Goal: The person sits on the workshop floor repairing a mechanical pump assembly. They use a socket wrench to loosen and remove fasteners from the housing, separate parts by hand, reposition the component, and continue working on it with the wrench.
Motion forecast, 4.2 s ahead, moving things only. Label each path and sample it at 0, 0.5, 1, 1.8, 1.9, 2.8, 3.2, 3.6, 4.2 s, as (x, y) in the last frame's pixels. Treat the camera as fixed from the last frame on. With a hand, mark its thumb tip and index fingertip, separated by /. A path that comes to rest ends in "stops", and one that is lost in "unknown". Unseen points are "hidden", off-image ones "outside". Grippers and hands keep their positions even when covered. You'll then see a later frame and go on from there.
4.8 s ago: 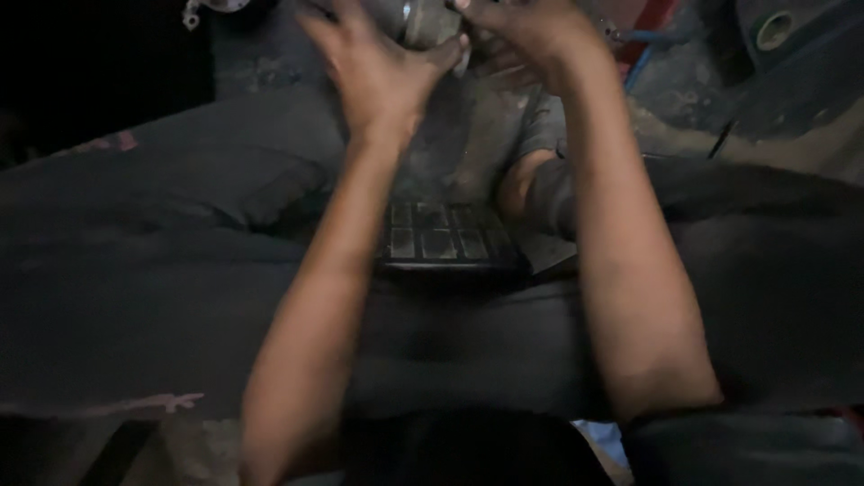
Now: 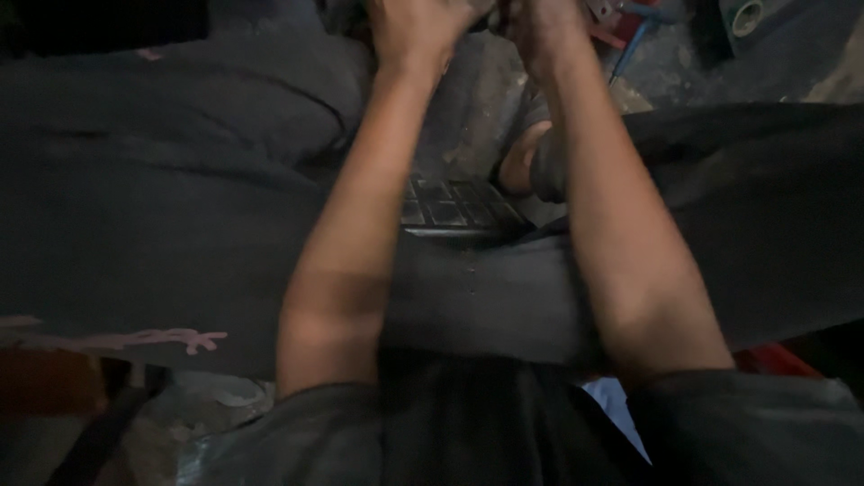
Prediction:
blue T-handle socket wrench: (618, 68) (618, 68) (618, 68) hidden hidden hidden outside outside outside

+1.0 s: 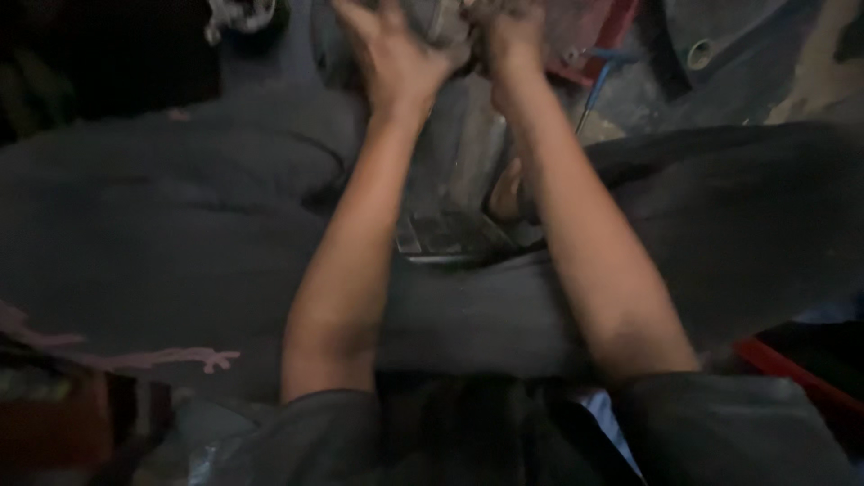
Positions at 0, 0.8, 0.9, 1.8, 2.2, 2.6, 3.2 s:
grey metal pump assembly: (419, 30) (409, 25) (406, 21) (404, 18) (410, 34) stops
blue T-handle socket wrench: (587, 111) hidden hidden hidden outside outside (632, 27)
right hand: outside (590, 143)/(595, 143) (573, 154)/(579, 153) unknown

